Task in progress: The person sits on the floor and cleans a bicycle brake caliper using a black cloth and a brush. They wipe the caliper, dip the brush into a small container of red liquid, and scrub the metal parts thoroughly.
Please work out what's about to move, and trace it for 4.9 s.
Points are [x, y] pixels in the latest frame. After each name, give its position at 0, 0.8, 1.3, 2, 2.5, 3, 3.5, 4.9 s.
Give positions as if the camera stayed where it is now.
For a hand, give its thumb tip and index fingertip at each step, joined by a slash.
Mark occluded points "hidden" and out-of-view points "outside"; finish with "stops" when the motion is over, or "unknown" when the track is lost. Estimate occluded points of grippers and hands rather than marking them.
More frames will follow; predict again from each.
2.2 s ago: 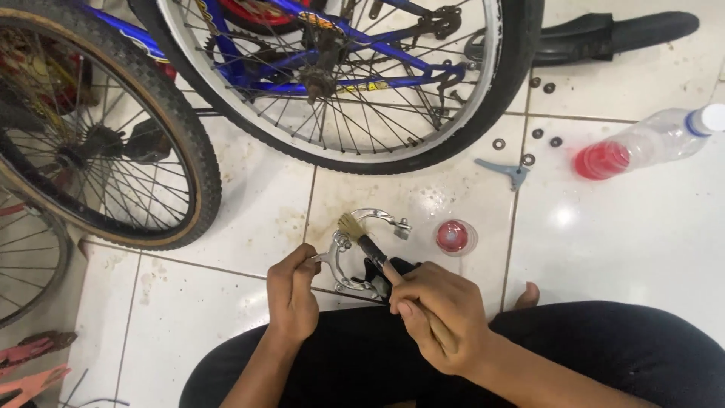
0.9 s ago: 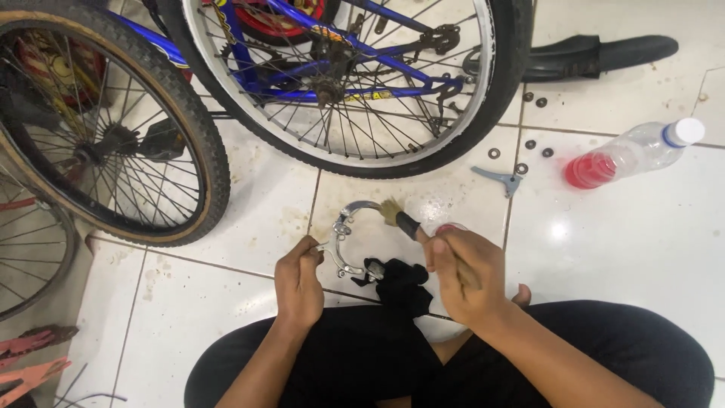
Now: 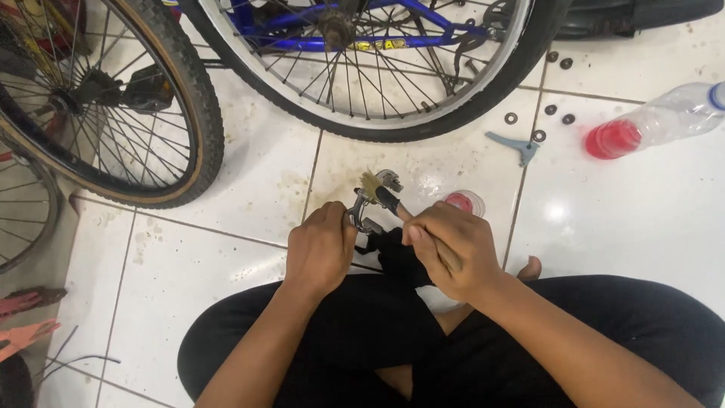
silver brake caliper: [362, 210] [377, 200] [379, 196] [375, 194] [378, 194] [377, 193] [379, 190] [361, 228]
wooden-handled paintbrush: [401, 212] [412, 220] [423, 182] [408, 187] [416, 185] [408, 192] [412, 199] [420, 333]
left hand: [344, 216]/[345, 224] [357, 218]/[353, 220] [361, 213]/[356, 215] [360, 213]/[355, 218] [362, 213]/[356, 218] [361, 212]/[356, 216] [359, 209]/[357, 216] [327, 262]/[347, 268]
right hand: [412, 219]/[408, 242] [413, 216]/[414, 234] [434, 173]/[434, 205] [412, 172]/[416, 214] [427, 169]/[421, 207] [413, 184]/[412, 214] [412, 191]/[417, 221] [434, 370]/[423, 368]

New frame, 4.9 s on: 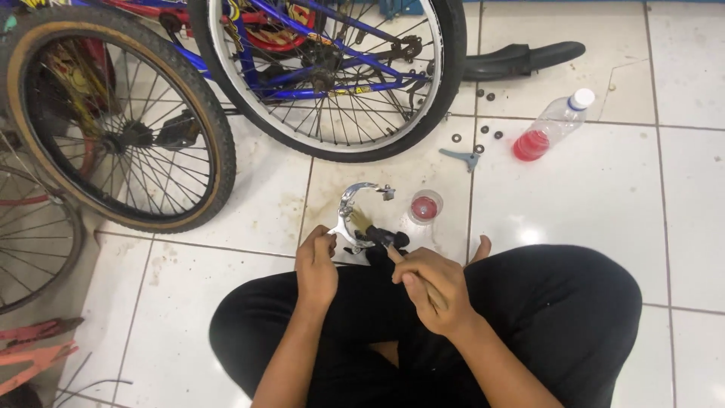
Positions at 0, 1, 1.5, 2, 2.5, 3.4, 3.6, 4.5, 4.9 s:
silver brake caliper: [349, 212] [357, 215] [359, 214] [354, 211] [346, 204] [353, 203] [362, 209] [363, 223] [365, 217]
wooden-handled paintbrush: [392, 254] [377, 286] [373, 277] [381, 281] [392, 274] [387, 272] [371, 269] [387, 238] [403, 239]
left hand: [326, 238]/[340, 244] [334, 243]/[348, 252] [337, 241]/[347, 253] [334, 237]/[345, 244] [327, 232]/[339, 236] [333, 232]/[344, 239] [342, 235]/[353, 245] stops
right hand: [402, 275]/[396, 279] [380, 313]/[380, 315] [369, 306]/[371, 304] [379, 305]/[381, 309] [390, 301]/[389, 302] [385, 297]/[383, 296] [368, 292]/[366, 290] [390, 263]/[385, 261] [398, 266]/[396, 262]

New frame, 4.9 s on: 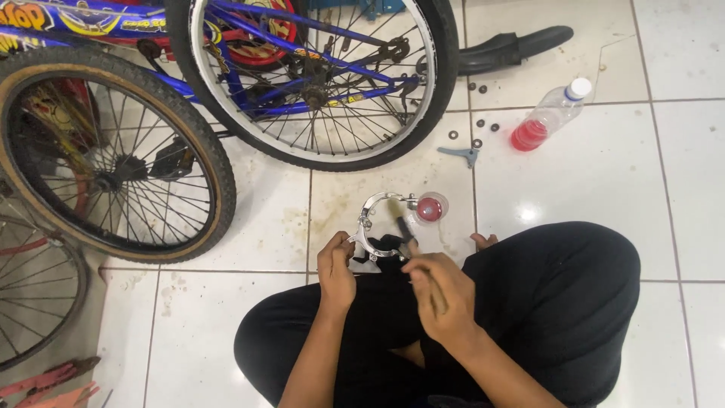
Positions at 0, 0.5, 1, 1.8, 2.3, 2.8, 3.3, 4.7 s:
silver brake caliper: [368, 224] [365, 223] [359, 217] [364, 209] [375, 220] [375, 232] [372, 231] [368, 230]
wooden-handled paintbrush: [411, 244] [421, 240] [414, 224] [386, 189] [403, 189] [402, 204] [383, 223] [392, 218]
left hand: [345, 246]/[357, 252] [343, 244]/[354, 252] [339, 237]/[350, 249] [359, 232]/[356, 230] [370, 241]/[361, 240] [369, 252]/[364, 255] [368, 261]/[367, 260] [365, 252]/[361, 255]
right hand: [410, 272]/[407, 268] [419, 264]/[415, 259] [412, 230]/[413, 236] [385, 192]/[386, 198] [393, 186]/[400, 194] [391, 199]/[396, 208] [379, 222]/[380, 224] [392, 205]/[397, 231]

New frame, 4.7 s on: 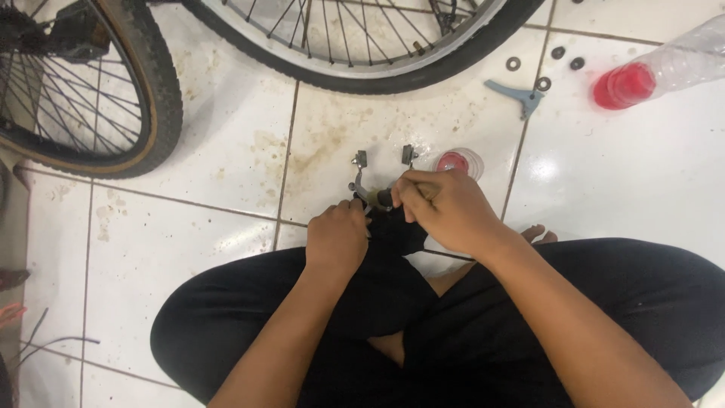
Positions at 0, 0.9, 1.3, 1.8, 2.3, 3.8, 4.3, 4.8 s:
wooden-handled paintbrush: [399, 196] [436, 171] [431, 171] [430, 164] [425, 176] [379, 169] [372, 183] [381, 190]
left hand: [357, 218]/[352, 221] [335, 219]/[335, 215] [332, 221]/[333, 215] [335, 221]/[335, 218] [341, 216]/[336, 216] [347, 221]/[347, 225] [349, 220]/[350, 226] [350, 221]/[350, 219]
right hand: [403, 179]/[402, 215] [426, 159]/[419, 187] [422, 159]/[423, 167] [421, 153]/[423, 155] [414, 167]/[413, 170] [375, 182]/[375, 173] [372, 198]/[370, 190] [380, 190]/[379, 201]

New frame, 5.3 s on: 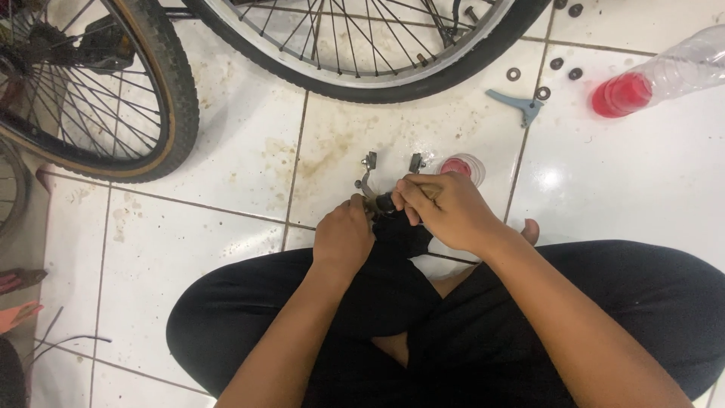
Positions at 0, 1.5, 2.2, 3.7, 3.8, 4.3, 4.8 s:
silver brake caliper: [372, 193] [369, 173] [366, 184] [336, 185] [332, 184] [336, 173] [336, 176]
wooden-handled paintbrush: [402, 196] [413, 182] [429, 222] [384, 356] [385, 336] [415, 300] [425, 288]
left hand: [359, 221]/[356, 216] [355, 191]/[352, 203] [337, 193]/[352, 219] [315, 222]/[344, 229] [312, 222]/[341, 227] [312, 209]/[337, 221] [315, 205]/[339, 221]
right hand: [402, 177]/[402, 216] [422, 169]/[415, 201] [445, 234]/[422, 249] [384, 399]/[373, 398] [388, 380]/[378, 382] [420, 337]/[415, 333] [425, 329]/[417, 323]

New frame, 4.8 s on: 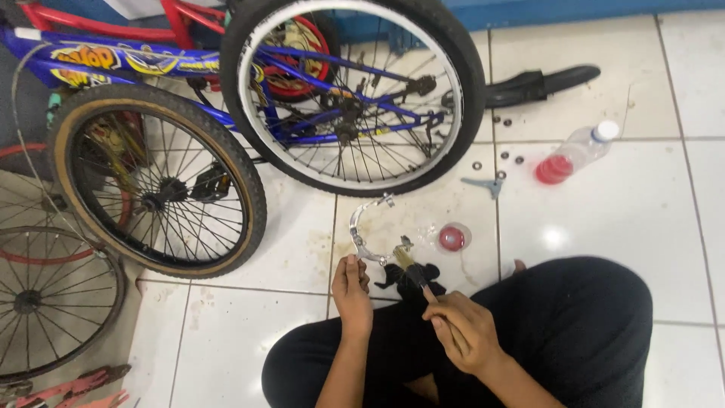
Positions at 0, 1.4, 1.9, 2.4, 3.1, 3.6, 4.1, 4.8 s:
silver brake caliper: [361, 238] [374, 246] [371, 238] [364, 241] [356, 243] [360, 244] [369, 245] [379, 249]
wooden-handled paintbrush: [427, 291] [408, 253] [409, 256] [415, 253] [422, 246] [428, 241] [425, 253] [403, 260]
left hand: [350, 258]/[366, 268] [356, 264]/[371, 272] [354, 265]/[370, 270] [347, 265]/[363, 272] [342, 260]/[355, 275] [345, 258]/[360, 277] [351, 258]/[367, 278] [360, 259]/[377, 279]
right hand: [432, 318]/[426, 315] [411, 276]/[405, 270] [404, 285]/[401, 272] [410, 284]/[408, 273] [425, 264]/[413, 260] [436, 252]/[419, 252] [430, 272]/[418, 268] [413, 272]/[399, 274]

